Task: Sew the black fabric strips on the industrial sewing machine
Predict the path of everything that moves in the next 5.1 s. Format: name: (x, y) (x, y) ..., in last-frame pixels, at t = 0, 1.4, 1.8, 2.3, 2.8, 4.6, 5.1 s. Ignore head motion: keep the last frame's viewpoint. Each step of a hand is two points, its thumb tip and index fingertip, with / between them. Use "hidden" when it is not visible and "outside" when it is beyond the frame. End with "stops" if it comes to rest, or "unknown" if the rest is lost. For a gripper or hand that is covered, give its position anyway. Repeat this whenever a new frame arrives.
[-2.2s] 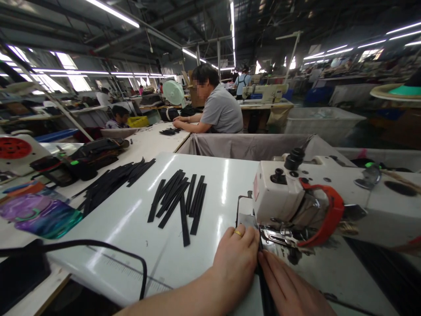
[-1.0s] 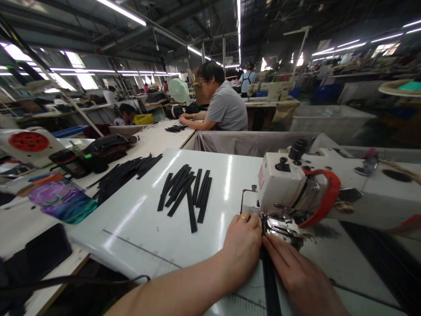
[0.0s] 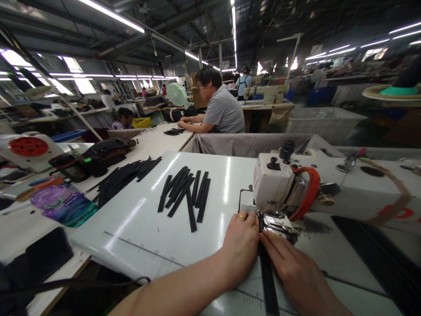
black fabric strip: (266, 269) (265, 260) (265, 259) (266, 257) (266, 261) (203, 209) hidden
bunch of short black fabric strips: (185, 193) (185, 193) (185, 193) (185, 193) (185, 193) (185, 193) (182, 182)
left hand: (258, 228)/(257, 225) (257, 228)/(258, 224) (258, 228)/(259, 224) (257, 226)/(259, 224) (258, 221)/(257, 228) (215, 182)/(217, 179) (196, 192)/(190, 176)

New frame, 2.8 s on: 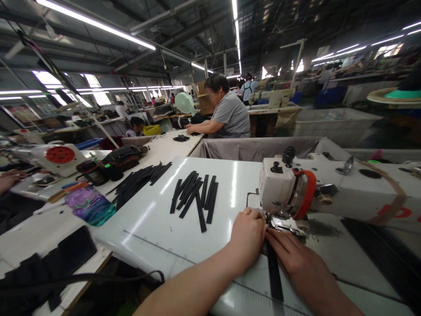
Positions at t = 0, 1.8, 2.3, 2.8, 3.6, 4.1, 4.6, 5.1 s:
black fabric strip: (273, 262) (211, 211) hidden hidden hidden hidden hidden hidden
bunch of short black fabric strips: (194, 196) (194, 196) (191, 185) (153, 176) stops
black fabric strip: hidden hidden hidden hidden (390, 270) (281, 292) (274, 259) (272, 254)
left hand: (265, 223)/(264, 230) (222, 185)/(224, 183) (204, 195)/(198, 180) (196, 190)/(197, 183) (275, 241)/(277, 245) (280, 239)/(270, 231) (265, 231)/(269, 234) (267, 231)/(271, 236)

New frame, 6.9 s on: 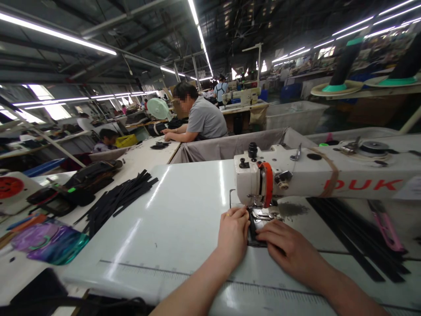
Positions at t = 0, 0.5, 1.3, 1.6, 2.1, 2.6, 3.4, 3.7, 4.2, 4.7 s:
black fabric strip: (253, 226) (250, 215) (251, 215) (250, 215) (224, 220) (254, 256) (259, 254) (255, 240) (252, 222) (250, 218)
left hand: (248, 222)/(254, 223) (249, 220)/(254, 223) (251, 221)/(254, 222) (246, 217)/(251, 217) (240, 212)/(240, 218) (250, 232)/(255, 226) (251, 228)/(255, 226) (249, 222)/(253, 223) (250, 224)/(253, 224) (252, 226)/(253, 228)
right hand: (270, 239)/(257, 242) (267, 231)/(253, 223) (267, 230)/(254, 223) (268, 231)/(255, 224) (264, 232)/(253, 226) (260, 234)/(254, 228) (266, 234)/(256, 231) (269, 247)/(260, 257) (270, 236)/(255, 236) (269, 233)/(254, 227)

